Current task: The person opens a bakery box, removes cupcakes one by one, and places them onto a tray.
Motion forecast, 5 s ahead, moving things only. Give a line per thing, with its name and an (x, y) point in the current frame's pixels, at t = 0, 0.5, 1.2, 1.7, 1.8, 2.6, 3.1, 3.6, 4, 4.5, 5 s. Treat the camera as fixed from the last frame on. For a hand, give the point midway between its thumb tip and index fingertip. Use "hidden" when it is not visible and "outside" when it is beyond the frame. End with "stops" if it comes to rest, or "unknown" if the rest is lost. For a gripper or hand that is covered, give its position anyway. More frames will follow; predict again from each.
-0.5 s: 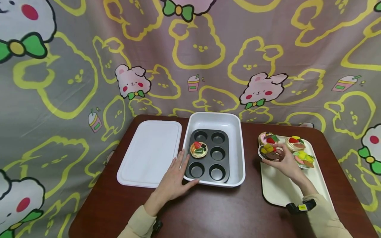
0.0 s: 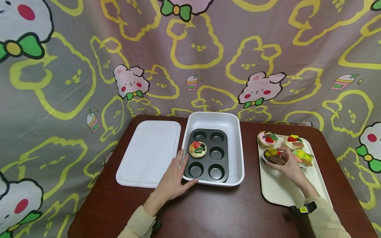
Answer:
cream cupcake with strawberry and green topping: (198, 149) (198, 149) (198, 149) (198, 149) (198, 149) (198, 149) (197, 150) (198, 149) (199, 147) (203, 148) (219, 151)
right hand: (272, 157) (274, 157) (265, 151) (228, 151) (222, 151) (198, 149) (197, 150) (198, 150) (198, 148) (203, 149) (218, 152)

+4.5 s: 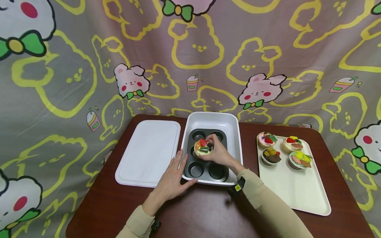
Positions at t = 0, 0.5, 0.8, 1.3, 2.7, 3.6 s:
cream cupcake with strawberry and green topping: (203, 148) (218, 151) (230, 151) (255, 158) (307, 187) (308, 186)
right hand: (202, 149) (218, 152) (230, 153) (254, 158) (308, 189) (309, 187)

